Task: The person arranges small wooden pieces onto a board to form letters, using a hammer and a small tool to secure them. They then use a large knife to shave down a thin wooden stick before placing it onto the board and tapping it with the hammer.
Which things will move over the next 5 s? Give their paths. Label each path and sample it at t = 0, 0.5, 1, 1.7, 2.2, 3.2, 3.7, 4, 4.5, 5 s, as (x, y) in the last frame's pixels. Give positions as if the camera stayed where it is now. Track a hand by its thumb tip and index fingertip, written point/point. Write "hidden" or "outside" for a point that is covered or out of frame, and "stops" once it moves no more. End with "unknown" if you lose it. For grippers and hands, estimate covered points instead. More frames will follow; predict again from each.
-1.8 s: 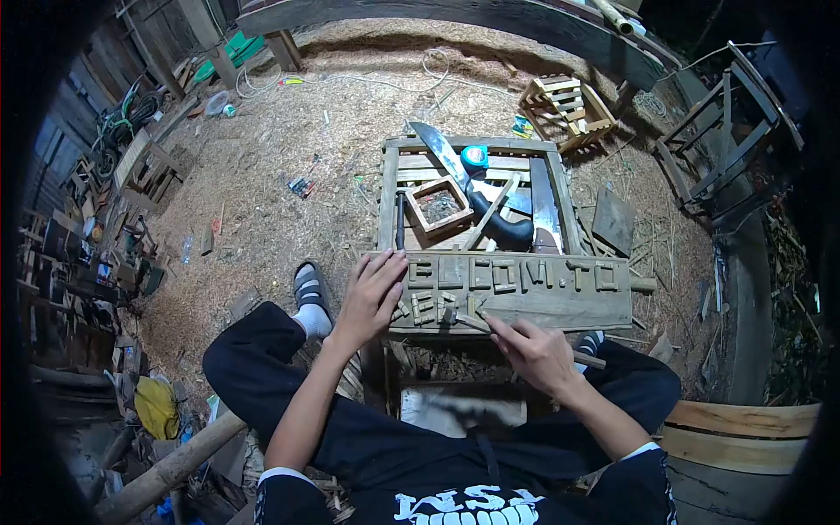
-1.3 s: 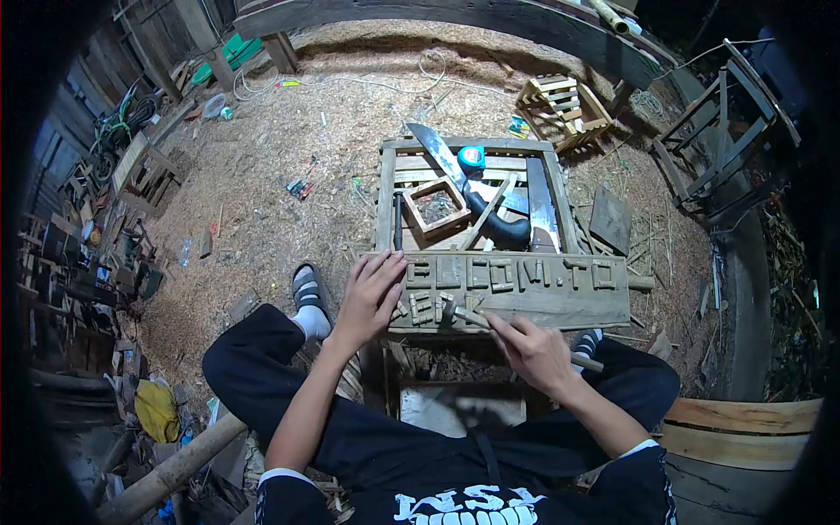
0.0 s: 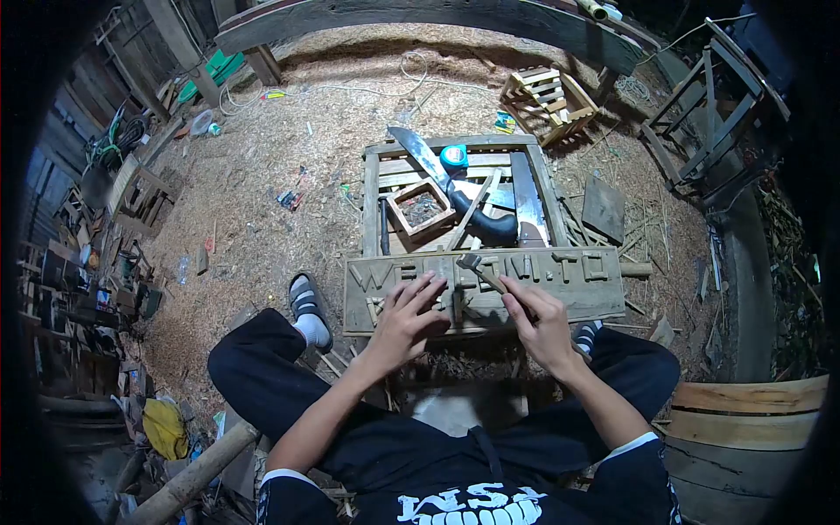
hammer with wooden handle: (509, 293) (505, 286) (500, 280) (504, 276) (516, 273) (537, 276) (533, 273) (534, 273) (542, 267) (532, 264)
left hand: (422, 332)/(443, 315) (406, 302)/(408, 278) (367, 295)/(374, 272) (365, 281)/(371, 255) (381, 279)/(387, 255) (472, 320)/(472, 259) (481, 317)/(481, 253) (483, 327)/(489, 258) (466, 335)/(487, 258) (443, 344)/(456, 264)
right hand: (506, 296)/(504, 273) (505, 289)/(503, 264) (501, 287)/(496, 259) (505, 279)/(501, 254) (516, 281)/(517, 254) (539, 292)/(539, 263) (534, 287)/(536, 252) (540, 286)/(541, 246) (541, 277)/(549, 235) (531, 277)/(529, 238)

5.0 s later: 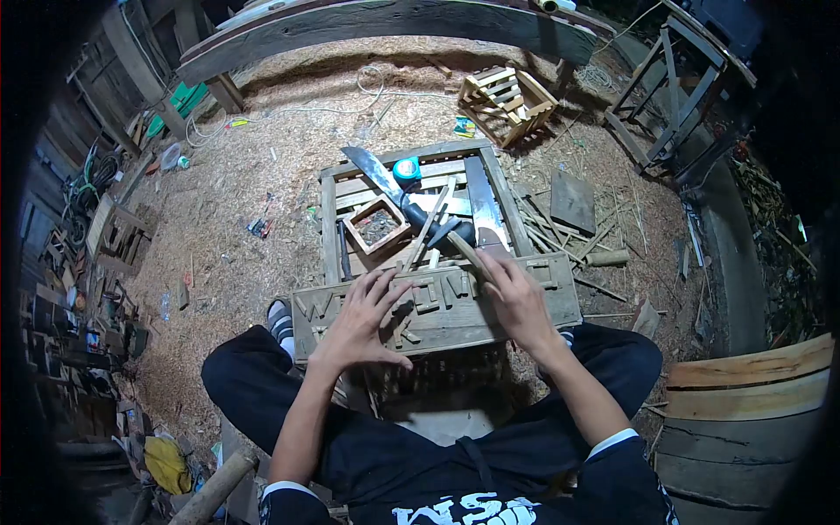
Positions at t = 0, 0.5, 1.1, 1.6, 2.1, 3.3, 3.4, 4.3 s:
hammer with wooden handle: (488, 270) (532, 249) (506, 257) (509, 263) (505, 264) (490, 288) (493, 284) (512, 249)
thin wooden stick: (428, 226) (428, 226) (426, 223) (420, 222) (408, 218) (409, 215) (403, 220) (409, 253)
left hand: (409, 358)/(411, 279) (417, 273)/(418, 251) (409, 258)/(393, 250) (403, 253)/(385, 249) (404, 251)/(394, 236) (395, 244)/(419, 202) (388, 248)/(411, 206) (404, 257)/(408, 242)
right hand: (489, 283)/(481, 245) (533, 256)/(525, 220) (506, 268)/(497, 234) (508, 275)/(501, 240) (508, 273)/(497, 243) (473, 295)/(472, 273) (475, 290)/(476, 268) (496, 241)/(496, 221)

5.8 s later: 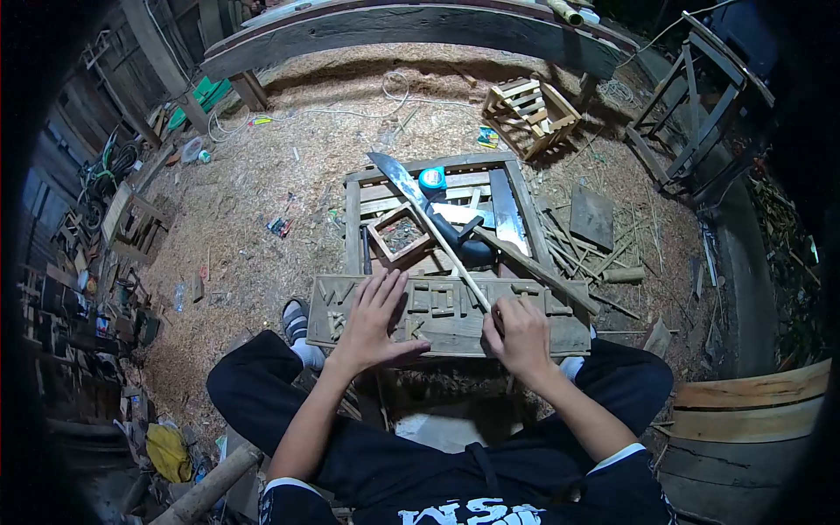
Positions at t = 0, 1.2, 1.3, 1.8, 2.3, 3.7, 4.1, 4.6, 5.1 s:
hammer with wooden handle: (525, 262) (525, 262) (528, 260) (527, 226) (513, 235) stops
thin wooden stick: (453, 256) (419, 287) (416, 285) (400, 273) (401, 263) (610, 233) (634, 274) (624, 241) (606, 239)
large knife with black handle: (425, 209) (425, 209) (425, 209) (425, 209) (425, 209) (553, 215) (610, 244) (569, 248) (539, 260)
left hand: (425, 340)/(402, 269) (417, 299)/(421, 281) (416, 291)/(417, 277) (402, 278)/(403, 262) (393, 273)/(391, 260) (571, 292)/(564, 289) (600, 322)/(597, 319) (595, 298)/(587, 297) (561, 303)/(562, 298)
right hand: (487, 312)/(498, 310) (498, 284)/(501, 261) (518, 268)/(523, 243) (535, 245)/(528, 219) (460, 255)/(465, 233) (594, 305)/(609, 280) (632, 295)/(646, 299) (608, 304)/(620, 297) (591, 310)/(601, 302)

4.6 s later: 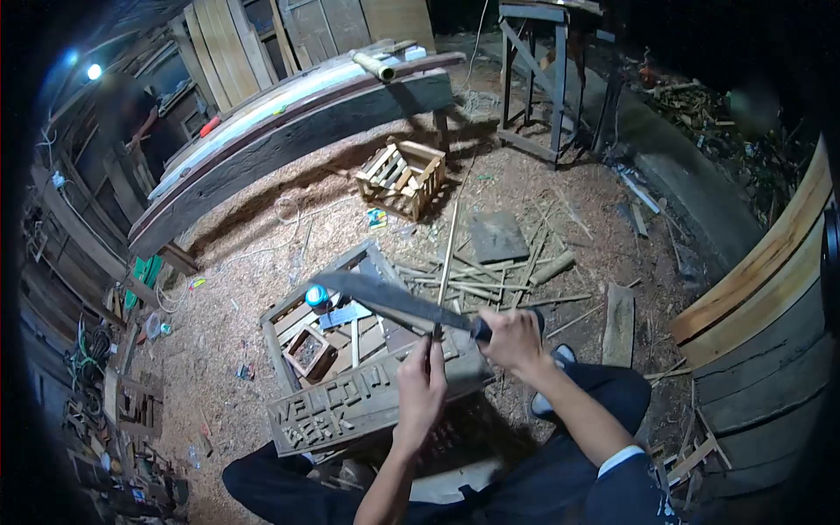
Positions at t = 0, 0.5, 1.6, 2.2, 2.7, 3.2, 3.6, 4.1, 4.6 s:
thin wooden stick: (445, 278) (435, 283) (444, 288) (443, 291) (442, 295) (445, 319) (439, 317) (439, 329) (433, 332)
large knife with black handle: (415, 306) (395, 329) (393, 336) (398, 320) (407, 323) (436, 292) (408, 339) (421, 322) (421, 313)
left hand: (436, 343)/(436, 343) (417, 358)/(420, 352) (426, 360)/(428, 355) (428, 360)/(425, 357) (426, 362)/(427, 364) (426, 388)/(426, 387) (419, 388)/(417, 386) (416, 400)/(415, 396) (414, 396)/(412, 391)
right hand: (476, 333)/(484, 321) (462, 346)/(469, 334) (465, 347)/(472, 336) (466, 336)/(470, 326) (475, 352)/(479, 336) (484, 325)/(490, 320) (477, 360)/(480, 350) (475, 339)/(483, 329) (482, 335)/(484, 330)

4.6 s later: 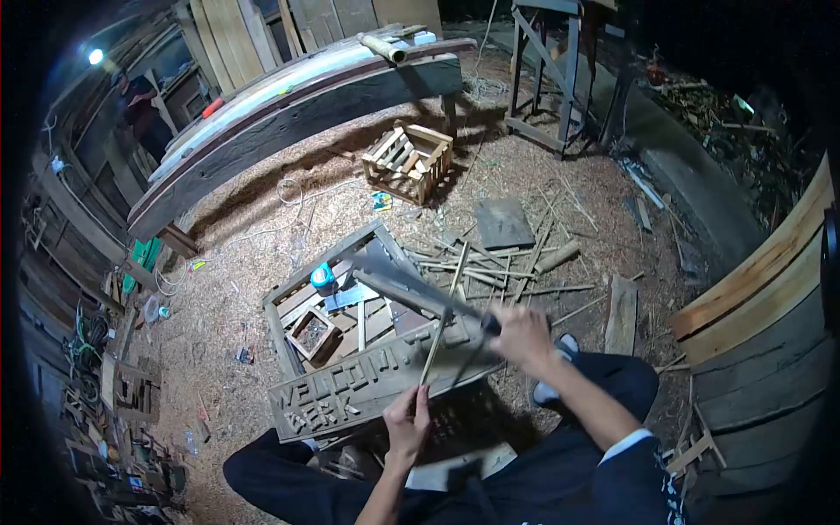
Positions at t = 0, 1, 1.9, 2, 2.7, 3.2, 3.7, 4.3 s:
thin wooden stick: (445, 315) (438, 327) (424, 305) (427, 299) (439, 304) (442, 306) (447, 314) (448, 323)
large knife with black handle: (433, 295) (460, 246) (442, 276) (432, 291) (414, 323) (423, 304) (429, 294) (429, 311)
left hand: (424, 381)/(422, 376) (416, 397)/(416, 393) (422, 352)/(434, 357) (424, 350)/(437, 357) (428, 351)/(438, 371) (438, 356)/(445, 380) (439, 360)/(447, 384) (435, 378)/(440, 398)
right hand: (494, 320)/(497, 315) (501, 285)/(513, 283) (487, 328)/(501, 313) (484, 338)/(498, 321) (470, 334)/(470, 327) (474, 319)/(476, 313) (474, 320)/(479, 315) (481, 322)/(488, 319)

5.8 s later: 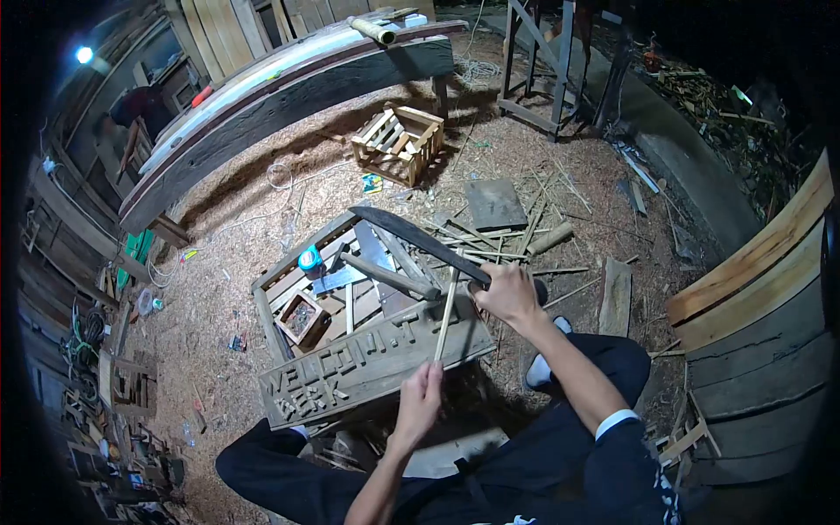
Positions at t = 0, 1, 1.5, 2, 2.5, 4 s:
thin wooden stick: (446, 315) (421, 309) (433, 316) (447, 305) (451, 298) (448, 308)
large knife with black handle: (437, 249) (431, 274) (441, 254) (425, 285) (419, 298) (457, 225)
left hand: (437, 361)/(436, 376) (415, 350)/(427, 349) (424, 357)/(426, 363) (428, 350)/(426, 356) (427, 345)/(429, 346) (399, 341)/(393, 357)
right hand: (476, 284)/(478, 279) (473, 307)/(482, 300) (477, 295)/(475, 289) (467, 306)/(475, 301) (465, 330)/(469, 318) (489, 288)/(495, 264)

